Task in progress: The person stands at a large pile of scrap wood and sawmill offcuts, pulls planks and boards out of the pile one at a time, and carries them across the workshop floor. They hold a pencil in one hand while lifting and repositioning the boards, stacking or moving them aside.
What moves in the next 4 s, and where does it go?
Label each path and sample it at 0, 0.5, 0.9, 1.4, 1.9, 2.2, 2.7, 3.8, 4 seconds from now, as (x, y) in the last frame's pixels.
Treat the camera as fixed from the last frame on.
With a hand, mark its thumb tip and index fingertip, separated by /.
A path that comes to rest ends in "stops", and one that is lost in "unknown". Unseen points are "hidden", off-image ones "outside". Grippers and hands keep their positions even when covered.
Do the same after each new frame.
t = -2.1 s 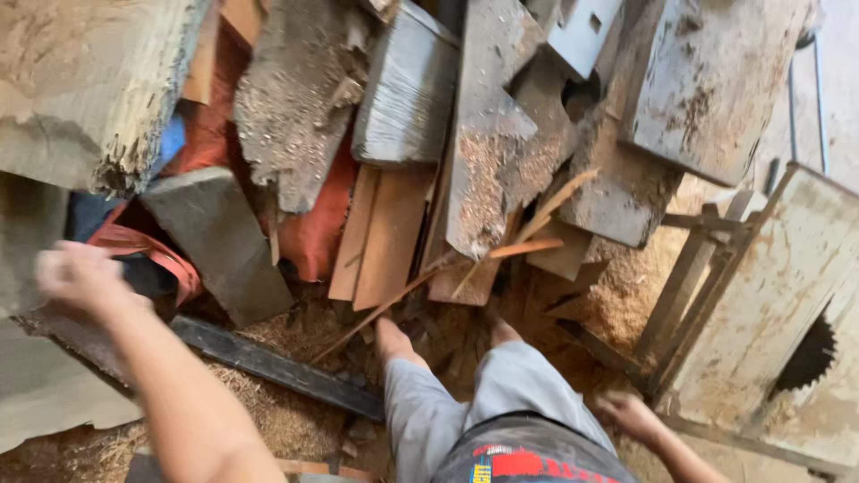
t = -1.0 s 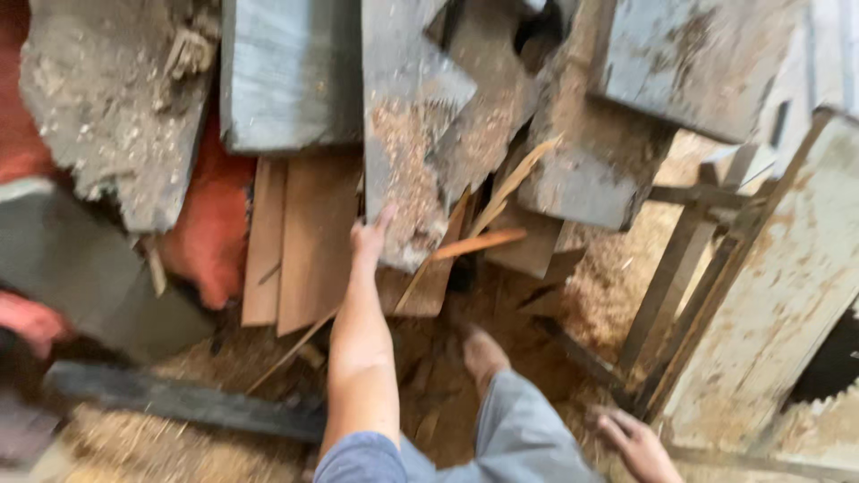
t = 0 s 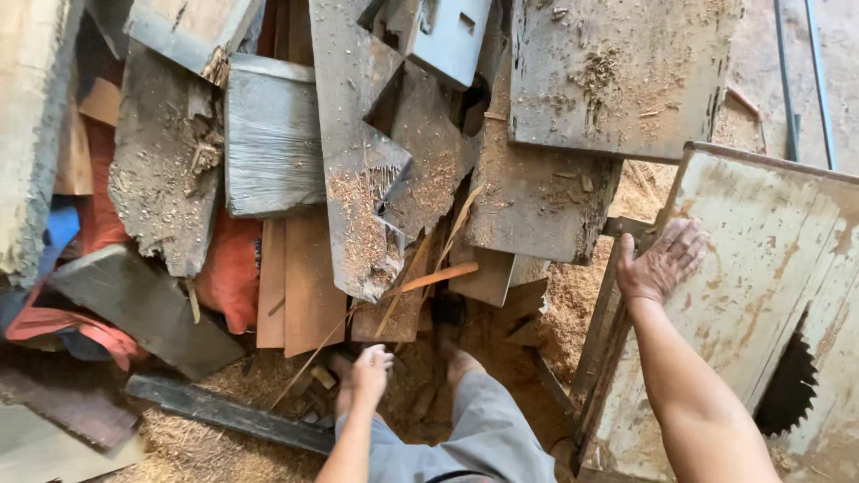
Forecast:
blue-gray plank with square holes: (450, 35) (450, 35) (450, 35) (450, 35) (450, 35) (450, 35) (450, 35) (420, 109) (415, 122)
left hand: (382, 340)/(388, 334) (424, 367)/(426, 361) (435, 365)/(440, 359) (422, 376)/(425, 364) (448, 351)/(419, 337) (448, 220)/(431, 208) (480, 172)/(463, 176) unknown
right hand: (623, 235)/(687, 216) (626, 233)/(689, 212) (624, 232)/(688, 211) (620, 234)/(684, 209) (619, 233)/(685, 209) (620, 237)/(689, 213) (624, 233)/(694, 206) (622, 269)/(687, 247) (619, 256)/(686, 236)

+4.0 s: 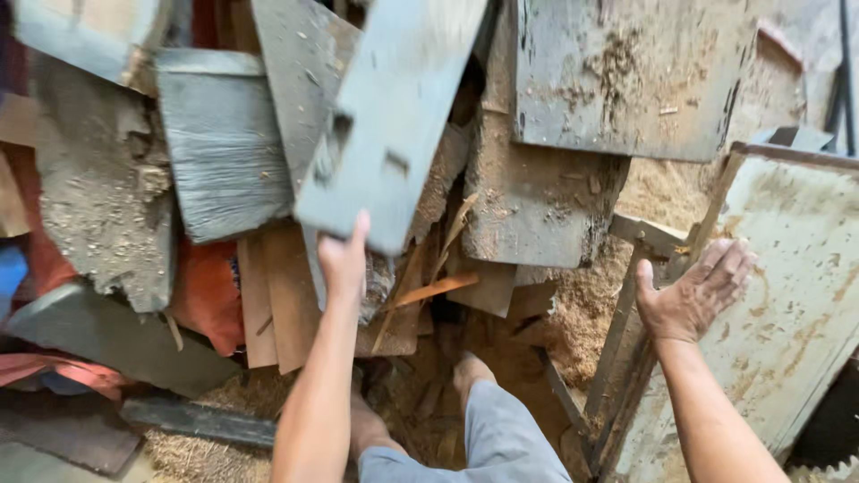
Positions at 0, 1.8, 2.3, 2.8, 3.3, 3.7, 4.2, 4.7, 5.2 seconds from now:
blue-gray plank with square holes: (396, 107) (9, 128) stops
yellow pencil: hidden (197, 383) (351, 303) hidden hidden hidden hidden (306, 433) (342, 469)
left hand: (365, 217)/(351, 212) (238, 378)/(241, 356) (385, 330)/(387, 305) (344, 462)/(346, 444) outside outside outside (334, 420)/(337, 397) (368, 467)/(369, 445)
right hand: (643, 264)/(728, 243) (505, 443)/(522, 414) (643, 372)/(680, 341) (630, 359)/(693, 309) (623, 369)/(703, 329) (624, 369)/(706, 335) (692, 330)/(742, 292) (840, 34)/(681, 32) (725, 69)/(706, 79)

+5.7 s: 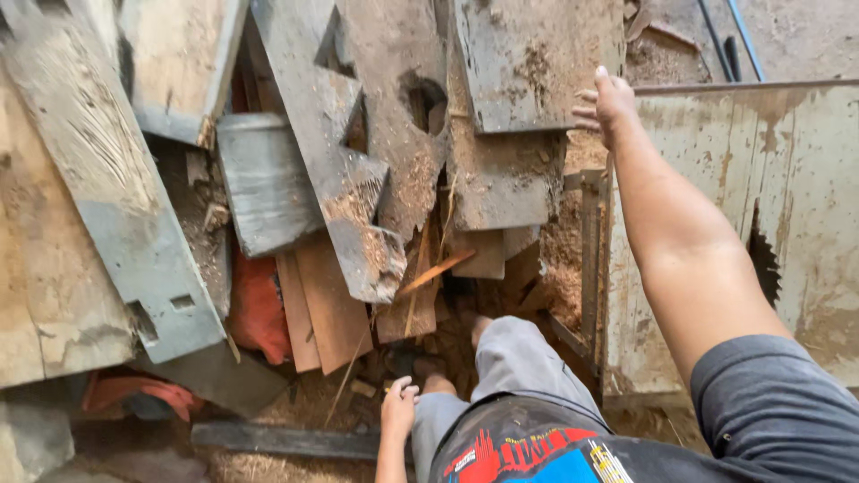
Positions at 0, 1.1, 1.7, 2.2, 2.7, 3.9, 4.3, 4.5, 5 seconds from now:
left hand: (410, 383)/(412, 370) (421, 351)/(426, 340) (426, 348)/(424, 338) (428, 352)/(423, 342) (430, 347)/(424, 338) (414, 351)/(416, 341) (405, 365)/(405, 358) (410, 365)/(414, 358) (408, 370)/(409, 363)
right hand: (596, 56)/(595, 62) (611, 240)/(604, 230) (611, 241)/(602, 233) (586, 244)/(578, 236) (576, 249)/(568, 243) (557, 251)/(549, 245) (552, 279)/(542, 275) (567, 283)/(556, 282) (557, 250)/(548, 256)

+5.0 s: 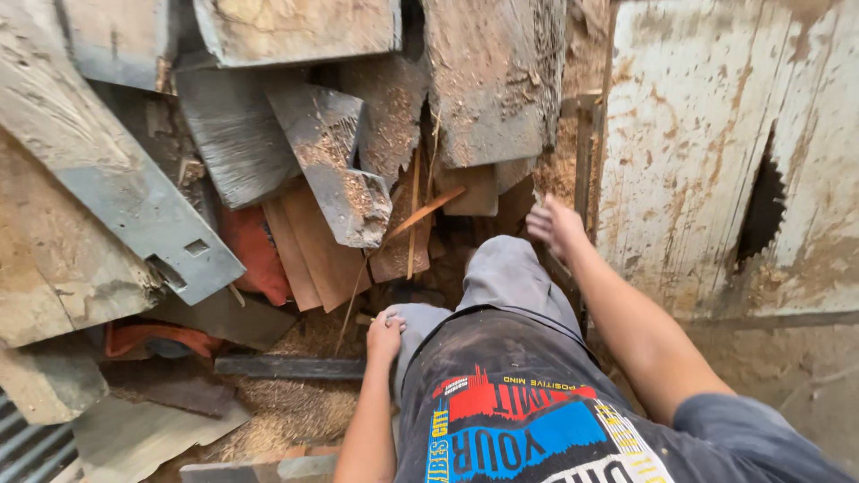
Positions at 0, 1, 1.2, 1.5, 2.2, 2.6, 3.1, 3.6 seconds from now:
wide rough weathered slab: (491, 78) (491, 78) (491, 78) (490, 48) (455, 53) (383, 41) (334, 8) (117, 12)
yellow pencil: hidden (383, 316) (400, 250) (445, 150) (356, 280) (331, 354) (347, 331) (357, 335)
left hand: (398, 313)/(399, 305) (407, 312)/(409, 308) (424, 254)/(422, 246) (482, 169)/(462, 136) (386, 279)/(370, 265) (367, 343)/(347, 330) (384, 330)/(368, 317) (386, 333)/(378, 324)
right hand: (545, 187)/(538, 192) (568, 106)/(547, 113) (567, 108)/(551, 124) (562, 108)/(549, 128) (453, 158)/(478, 157) (370, 182)/(411, 157) (326, 231)/(329, 204) (441, 233)/(441, 233)

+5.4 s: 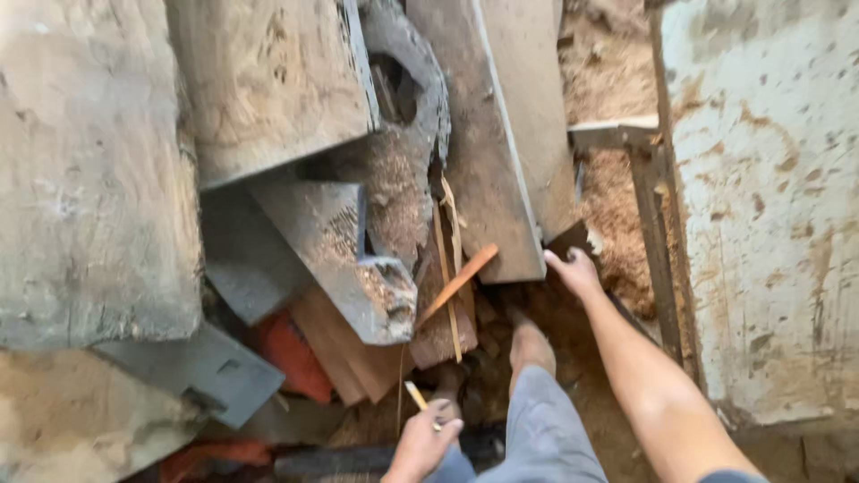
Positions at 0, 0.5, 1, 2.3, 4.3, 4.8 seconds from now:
long brown plank with gray painted edge: (476, 141) (501, 147) (493, 171) (490, 138) (615, 277) outside
yellow pencil: (419, 398) (375, 470) (386, 464) hidden outside outside
left hand: (450, 421)/(439, 402) (435, 450)/(423, 443) (429, 463)/(420, 456) (504, 252)/(522, 262) outside outside
right hand: (532, 244)/(566, 238) (505, 243)/(516, 235) (509, 251)/(519, 238) (683, 158)/(704, 120) (629, 212)/(623, 176) outside

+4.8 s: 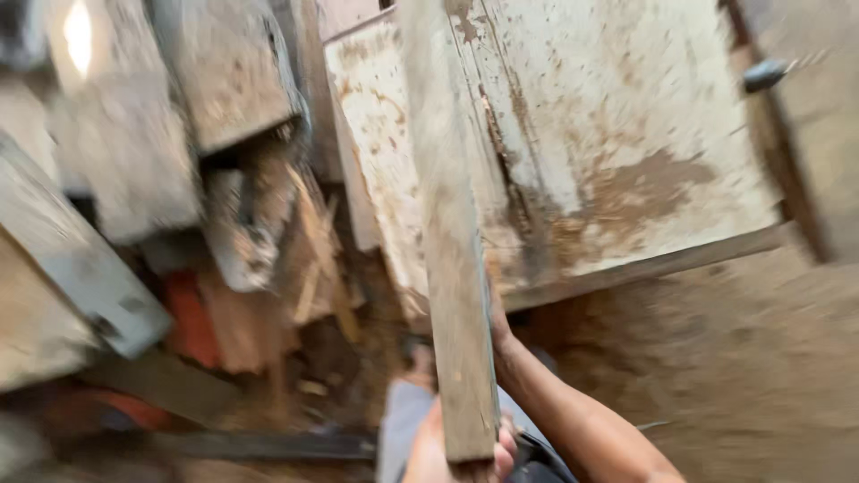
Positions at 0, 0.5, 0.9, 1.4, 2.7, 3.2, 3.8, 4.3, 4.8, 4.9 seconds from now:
long brown plank with gray painted edge: (446, 221) (636, 255) (675, 298) (675, 274) (706, 282) (707, 350) (798, 347) (805, 336) (787, 332) (772, 304)
yellow pencil: (400, 428) (587, 482) outside outside hidden hidden outside (773, 475) (677, 419) hidden
left hand: (441, 382)/(495, 406) (617, 413)/(739, 454) (697, 481)/outside outside (724, 389)/(711, 376) (741, 449)/(711, 423) outside/(792, 470) outside/(788, 466) (733, 417)/(726, 402) (724, 395)/(741, 387)
right hand: (481, 261)/(434, 279) (592, 269)/(578, 279) (640, 339)/(630, 350) (659, 331)/(652, 347) (793, 363)/(756, 366) (788, 400)/(771, 408) (816, 431)/(739, 420) (826, 408)/(764, 393) (790, 396)/outside (795, 395)/outside

